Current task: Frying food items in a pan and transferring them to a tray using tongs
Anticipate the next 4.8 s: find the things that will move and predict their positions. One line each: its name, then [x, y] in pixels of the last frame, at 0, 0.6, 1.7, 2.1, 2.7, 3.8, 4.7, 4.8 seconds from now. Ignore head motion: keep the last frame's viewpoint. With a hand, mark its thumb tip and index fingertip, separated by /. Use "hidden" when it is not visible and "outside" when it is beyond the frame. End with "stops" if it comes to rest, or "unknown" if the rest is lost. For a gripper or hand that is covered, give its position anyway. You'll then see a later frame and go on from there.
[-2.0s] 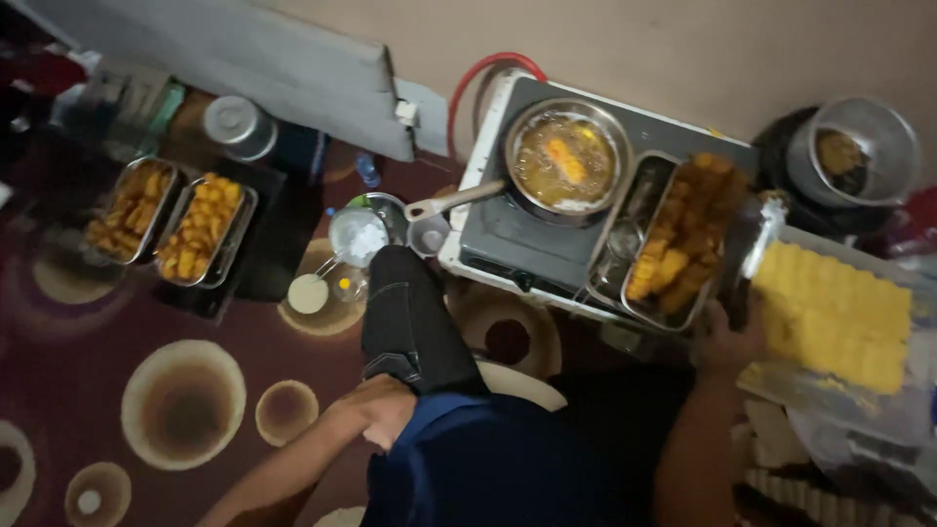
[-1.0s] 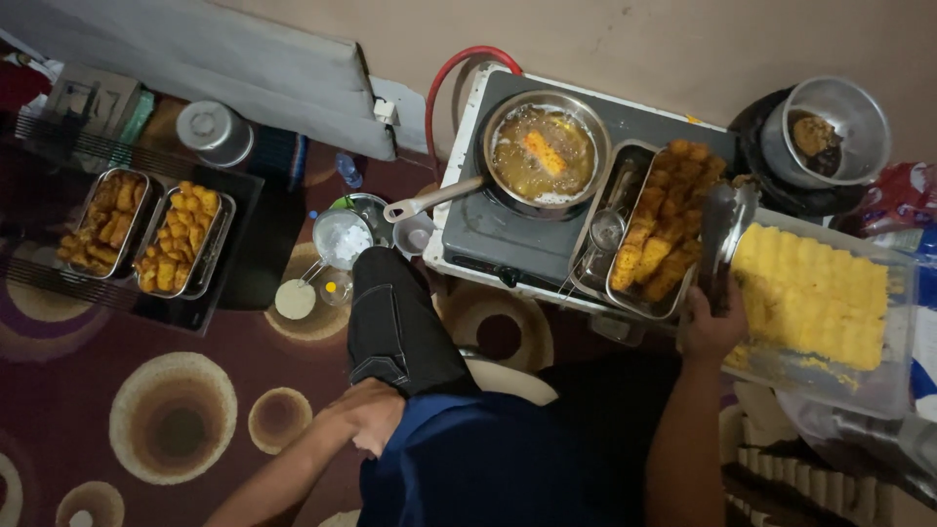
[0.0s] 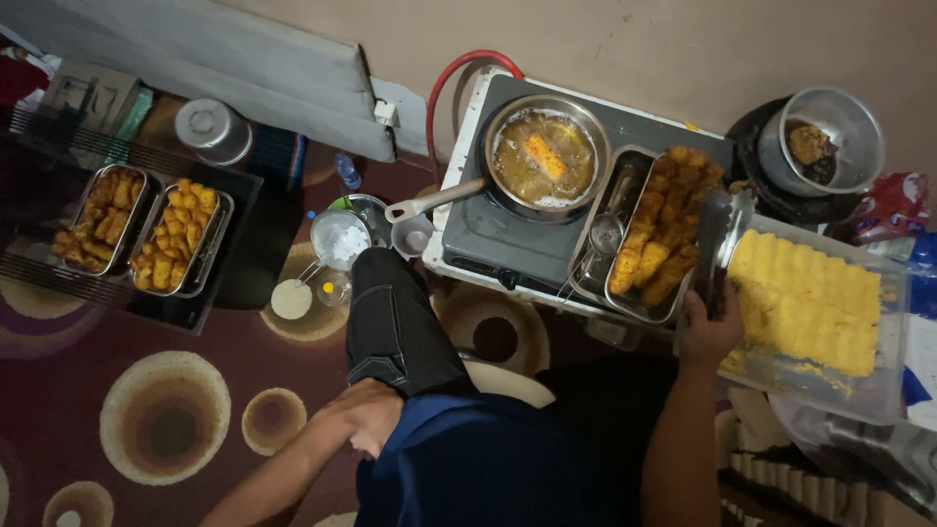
metal tongs: [720, 252] [720, 252] [719, 250] [720, 250] [597, 184] [626, 162] [581, 167] [580, 169]
left hand: [367, 442]/[372, 432] [364, 435]/[373, 429] [373, 439]/[374, 431] [376, 444]/[373, 436] [372, 454]/[365, 450] [367, 450]/[363, 443] [360, 451]/[357, 442] [362, 446]/[355, 444]
right hand: [689, 289]/[721, 277] [690, 289]/[722, 275] [686, 287]/[717, 275] [689, 288]/[720, 275] [609, 229]/[632, 217] [630, 196]/[651, 168] [592, 199]/[611, 191] [595, 205]/[611, 197]

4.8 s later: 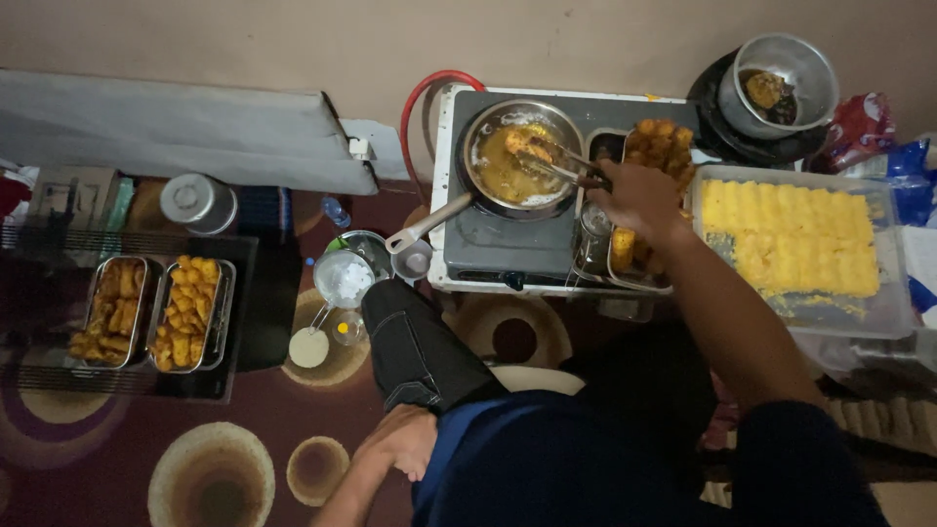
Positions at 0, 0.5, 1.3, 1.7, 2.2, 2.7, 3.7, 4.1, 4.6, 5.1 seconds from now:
metal tongs: [567, 161] [562, 170] [562, 165] [566, 163] [556, 179] [552, 175] [566, 163] [564, 164] [565, 163] [594, 136]
golden fried breaded roll: [529, 145] [527, 159] [526, 156] [525, 157] [518, 166] [515, 164] [534, 145] [528, 147] [526, 144] [531, 159]
right hand: [589, 191]/[601, 180] [581, 194]/[594, 188] [583, 191]/[596, 174] [591, 192]/[606, 172] [578, 201]/[586, 182] [577, 198]/[580, 185] [581, 188]/[598, 183] [583, 189]/[595, 184] [584, 188]/[594, 176] [605, 176]/[618, 152]

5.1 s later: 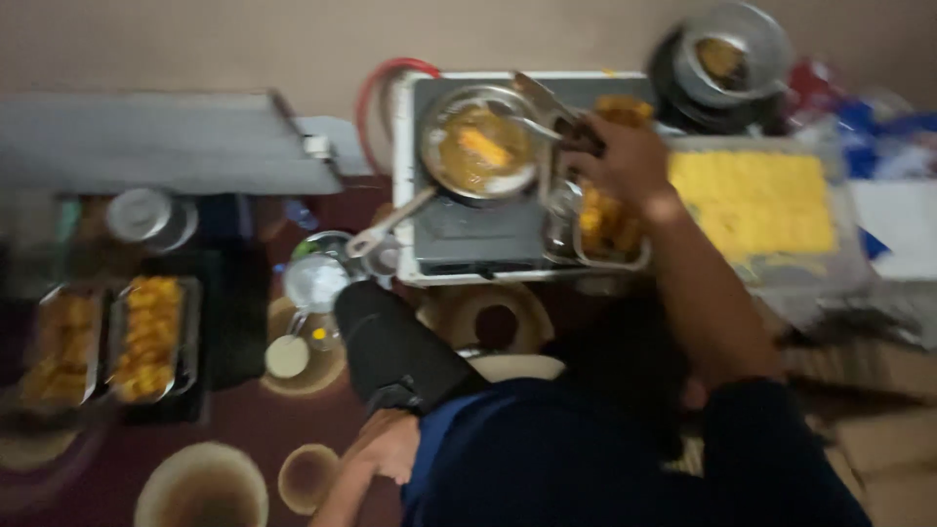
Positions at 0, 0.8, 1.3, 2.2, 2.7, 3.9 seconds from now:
metal tongs: [545, 117] [522, 148] [508, 150] [532, 143] [531, 156] [646, 258]
golden fried breaded roll: [483, 146] [476, 146] [478, 138] [488, 113] [485, 122] [635, 209]
left hand: [421, 473]/[419, 469] [402, 476]/[396, 469] [401, 479]/[397, 467] [400, 479]/[394, 470] [401, 479]/[395, 473] [410, 465]/[396, 457]
right hand: [559, 158]/[570, 131] [552, 175]/[557, 164] [527, 172]/[537, 174] [557, 178]/[566, 143] [554, 189]/[568, 133] [658, 308]/[698, 269]

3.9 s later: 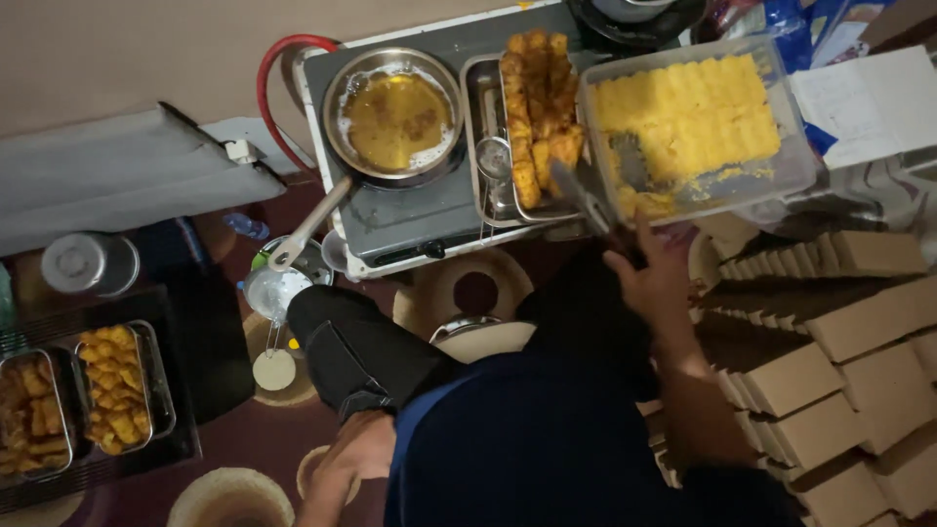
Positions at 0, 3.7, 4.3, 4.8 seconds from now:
metal tongs: [589, 205] [673, 186] [695, 156] [469, 121]
pale yellow breaded roll: [659, 154] [649, 145] [669, 114] [410, 85]
left hand: [398, 459]/[382, 454] [353, 486]/[343, 475] [359, 463]/[351, 452] [399, 473]/[397, 467]
right hand: [608, 254]/[642, 205] [683, 226]/[706, 203] [700, 213]/[729, 175] [505, 161]/[501, 113]

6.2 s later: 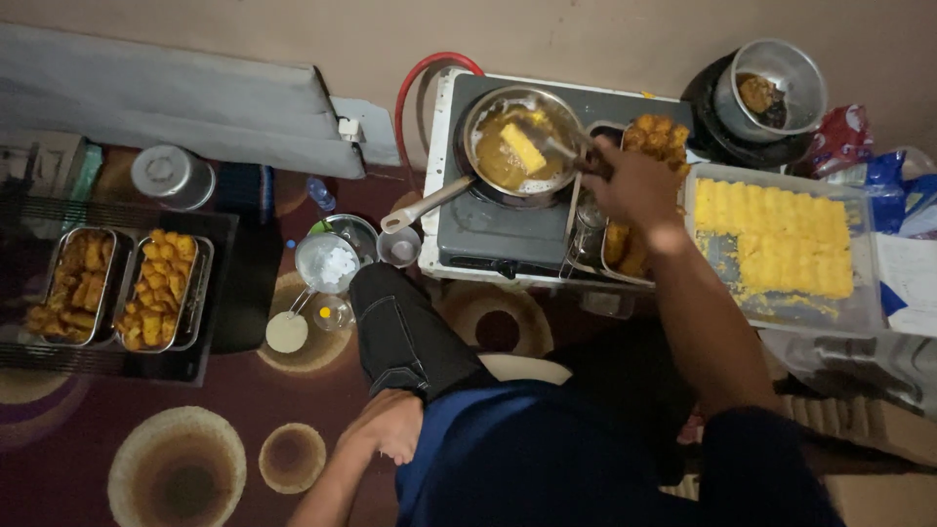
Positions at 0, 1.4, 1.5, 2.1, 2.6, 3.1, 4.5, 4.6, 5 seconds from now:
metal tongs: [567, 148] [724, 226] [727, 227] [724, 227] [721, 227] stops
left hand: [407, 458]/[399, 460] [395, 464]/[390, 457] [400, 464]/[390, 458] [398, 457]/[397, 461] [408, 449]/[409, 432] [386, 465]/[384, 454] [401, 456]/[396, 462] stops
right hand: [581, 185]/[594, 151] [700, 263]/[748, 251] [702, 263]/[749, 249] [700, 267]/[745, 253] stops

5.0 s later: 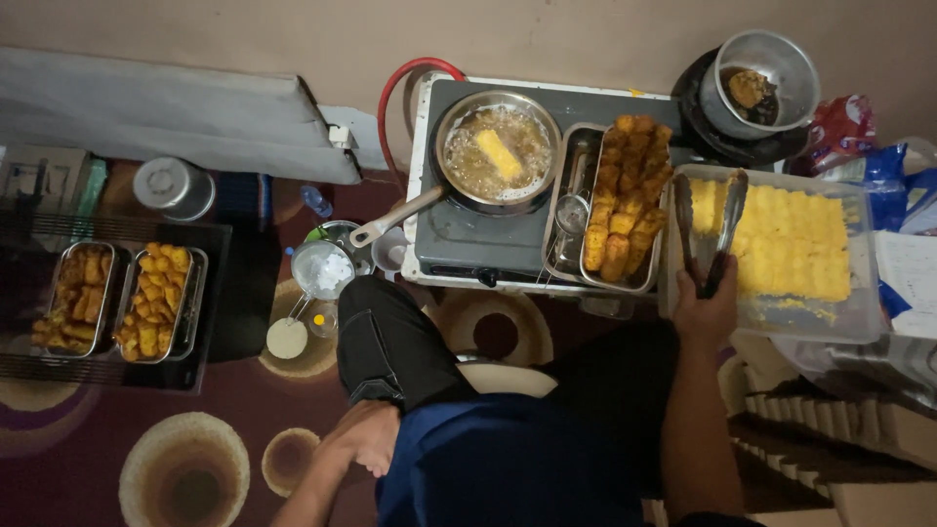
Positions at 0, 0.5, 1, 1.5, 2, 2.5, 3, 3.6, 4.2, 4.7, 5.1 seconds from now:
left hand: [386, 471]/[379, 474] [392, 464]/[385, 472] [387, 469]/[381, 474] [382, 466]/[382, 475] [390, 463]/[384, 473] [391, 466]/[383, 474] [389, 468]/[380, 471] [391, 464]/[382, 474] [353, 476]/[350, 491] [391, 459]/[385, 473] [437, 330]/[422, 315]

